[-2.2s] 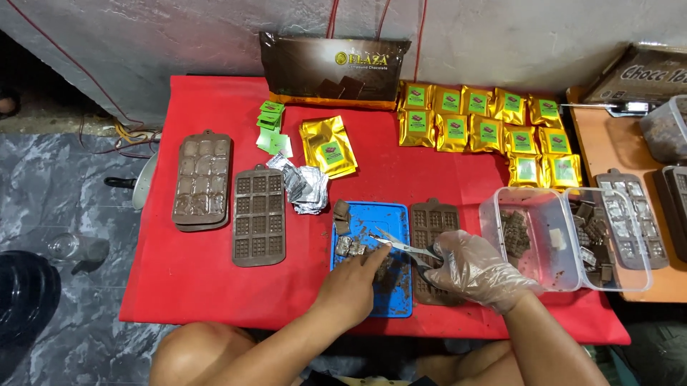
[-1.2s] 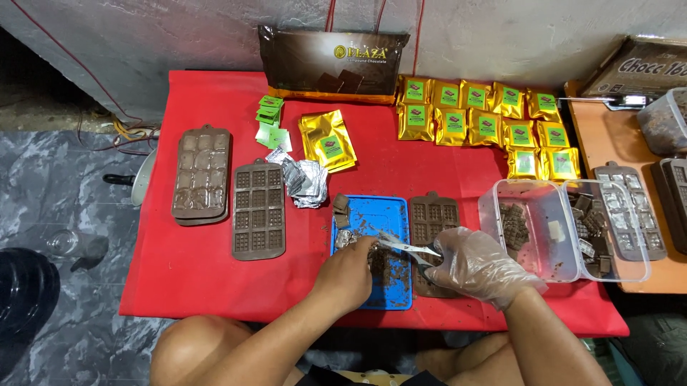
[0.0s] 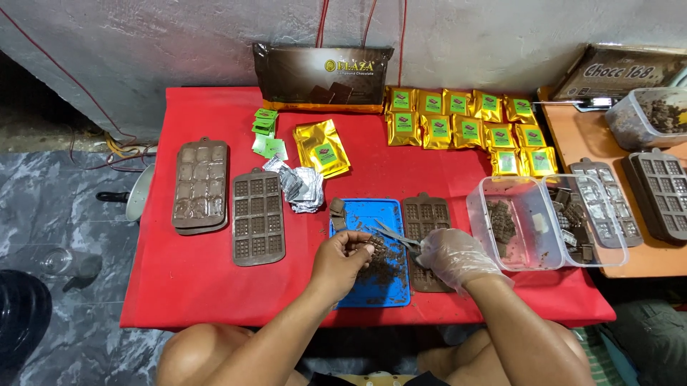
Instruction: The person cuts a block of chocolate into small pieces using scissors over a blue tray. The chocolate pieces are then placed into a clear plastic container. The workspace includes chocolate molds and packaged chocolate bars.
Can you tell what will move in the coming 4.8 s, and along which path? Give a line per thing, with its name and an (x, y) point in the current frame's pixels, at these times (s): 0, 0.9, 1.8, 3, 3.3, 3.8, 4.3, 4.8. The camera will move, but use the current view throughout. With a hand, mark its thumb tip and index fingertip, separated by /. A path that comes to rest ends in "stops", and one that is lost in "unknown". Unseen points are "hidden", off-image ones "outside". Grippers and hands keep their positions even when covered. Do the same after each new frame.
black-handled scissors: (401, 240) (384, 222) stops
grid-patterned chocolate block: hidden hidden (354, 240) (369, 233) (373, 231) (378, 239) stops
left hand: (369, 251)/(368, 240) (353, 253)/(355, 229) (345, 251)/(345, 238) (361, 244)/(359, 229) (373, 237)/(379, 233) (379, 243)/(382, 232) (370, 251)/(369, 234) (374, 242)/(376, 242)
right hand: (414, 258)/(425, 258) (505, 205)/(508, 205) (381, 251)/(380, 243) (382, 246)/(387, 235) (372, 247)/(373, 232) (376, 246)/(375, 244) (380, 239)/(389, 232) (381, 236)/(383, 224)

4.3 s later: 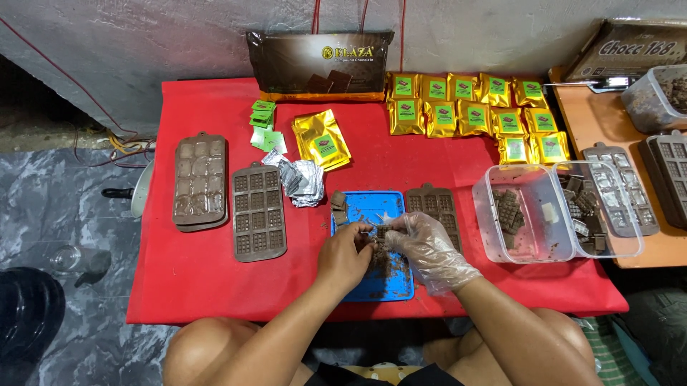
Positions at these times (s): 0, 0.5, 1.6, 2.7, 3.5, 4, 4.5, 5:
black-handled scissors: (383, 219) (383, 219) (399, 234) (404, 237) (407, 223) (403, 238) (392, 249) (389, 252)
grid-patterned chocolate block: (381, 233) (383, 231) (369, 229) (368, 228) (359, 224) stops
left hand: (371, 247)/(370, 229) (375, 237)/(378, 236) (368, 238)/(372, 230) (365, 234)/(372, 226) (363, 239)/(364, 222) (357, 227)/(363, 222) (357, 222)/(359, 221) (357, 221)/(358, 222)
right hand: (382, 234)/(391, 227) (383, 232)/(384, 218) (422, 252)/(425, 243) (428, 248)/(437, 246) (421, 236)/(439, 230) (412, 269)/(414, 260) (404, 278)/(405, 278) (394, 265)/(410, 282)

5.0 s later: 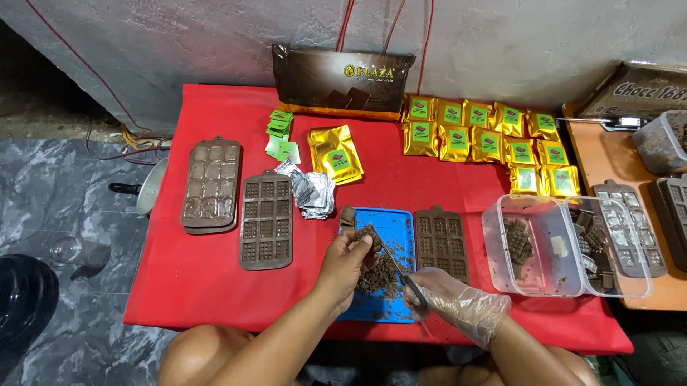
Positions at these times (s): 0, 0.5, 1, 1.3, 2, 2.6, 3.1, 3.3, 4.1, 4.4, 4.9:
black-handled scissors: (400, 272) (402, 273) (402, 272) (404, 266) (410, 268) (409, 269) (410, 266) (409, 269) (413, 263) stops
left hand: (368, 238)/(368, 239) (368, 237)/(367, 238) (370, 239)/(370, 241) (370, 241)/(371, 241) (370, 249)/(374, 252) (368, 247)/(372, 250) (369, 243)/(370, 249) (371, 245)/(372, 251) (372, 246)/(375, 248) stops
right hand: (403, 286)/(417, 305) (419, 293)/(418, 304) (408, 279)/(419, 303) (417, 284)/(421, 297) (427, 283)/(425, 283) (408, 295)/(430, 302) (413, 284)/(439, 287) (411, 286)/(419, 291) (428, 283)/(431, 280) (422, 294)/(430, 294) (432, 268)/(436, 281)

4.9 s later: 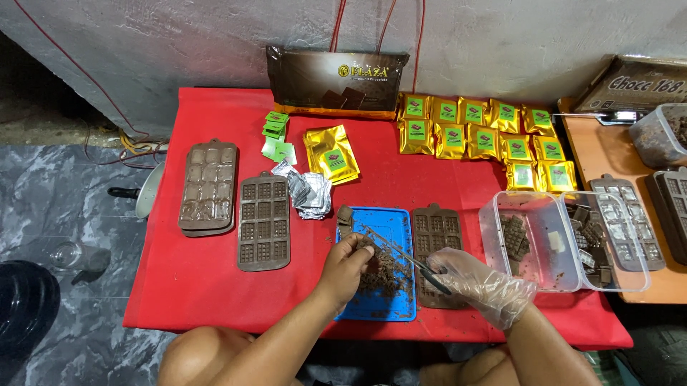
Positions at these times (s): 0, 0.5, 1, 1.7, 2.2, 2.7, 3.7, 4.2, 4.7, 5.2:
black-handled scissors: (413, 263) (411, 266) (412, 265) (412, 265) (412, 246) (413, 242) (415, 243) (404, 250) (399, 255) (405, 253)
grid-patterned chocolate block: (366, 243) (367, 245) (368, 244) (372, 247) (374, 262) stops
left hand: (370, 250)/(370, 247) (370, 249)/(374, 251) (372, 248)/(374, 251) (385, 251)/(380, 259) (382, 270)/(375, 250) (381, 275)/(371, 247) (382, 281)/(372, 244) (385, 278)/(369, 245) (385, 275)/(366, 242) (385, 273)/(365, 238)
right hand: (429, 266)/(433, 278) (420, 288)/(430, 287) (427, 281)/(439, 285) (426, 286)/(440, 288) (425, 271)/(445, 262) (420, 260)/(445, 268) (433, 262)/(448, 268) (421, 270)/(437, 269) (412, 269)/(431, 271) (411, 262)/(441, 261)

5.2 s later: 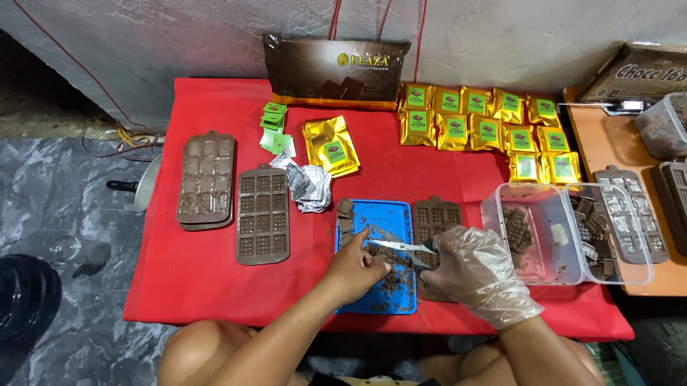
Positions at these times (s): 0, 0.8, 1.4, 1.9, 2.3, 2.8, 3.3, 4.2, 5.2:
black-handled scissors: (405, 247) (410, 248) (416, 230) (414, 235) (400, 261) (397, 270) (397, 266) (406, 257) (410, 262)
grid-patterned chocolate block: (371, 258) (372, 263) (373, 255) (369, 248) (364, 238) (360, 231) (359, 230) (358, 227) (360, 233)
left hand: (384, 267)/(365, 232) (385, 276)/(367, 238) (381, 267)/(365, 233) (377, 248)/(378, 235) (372, 239)/(367, 224) (363, 233)/(354, 226) (361, 232)/(353, 224) (362, 233)/(366, 223) (366, 236)/(361, 228)
right hand: (411, 256)/(441, 255) (401, 269)/(444, 241) (419, 249)/(442, 248) (422, 259)/(432, 249) (402, 280)/(406, 294) (402, 282)/(404, 294) (413, 287)/(404, 285) (415, 274)/(421, 272) (438, 281)/(426, 261)

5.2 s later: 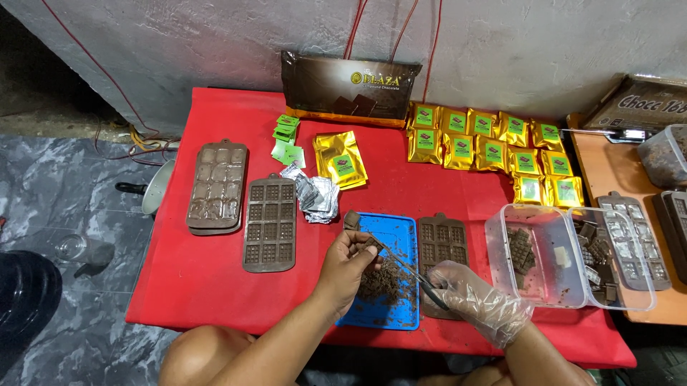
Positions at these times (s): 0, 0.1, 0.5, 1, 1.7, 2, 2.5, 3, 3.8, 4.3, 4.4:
black-handled scissors: (416, 276) (417, 276) (419, 271) (419, 268) (416, 274) (414, 276) (413, 278) (413, 276) (420, 256) (423, 251) (423, 251)
grid-patterned chocolate block: (368, 244) (368, 245) (372, 246) (372, 247) (369, 245) (366, 244) (367, 244) (369, 247) (371, 248) (380, 252) (382, 253)
left hand: (373, 248)/(369, 240) (373, 248)/(368, 240) (372, 248)/(363, 239) (375, 250)/(367, 242) (371, 248)/(366, 218) (371, 247)/(366, 221) (370, 247)/(366, 222) (374, 250)/(369, 226) (374, 250)/(366, 228) (384, 258)/(378, 246) (384, 259)/(379, 247)
right hand: (444, 296)/(432, 276) (443, 297)/(434, 274) (442, 290)/(432, 279) (441, 289)/(432, 282) (431, 292)/(443, 302) (428, 294)/(431, 300) (422, 295)/(435, 287) (415, 294)/(438, 296) (428, 279)/(440, 280) (439, 275)/(451, 267) (436, 273)/(449, 264)

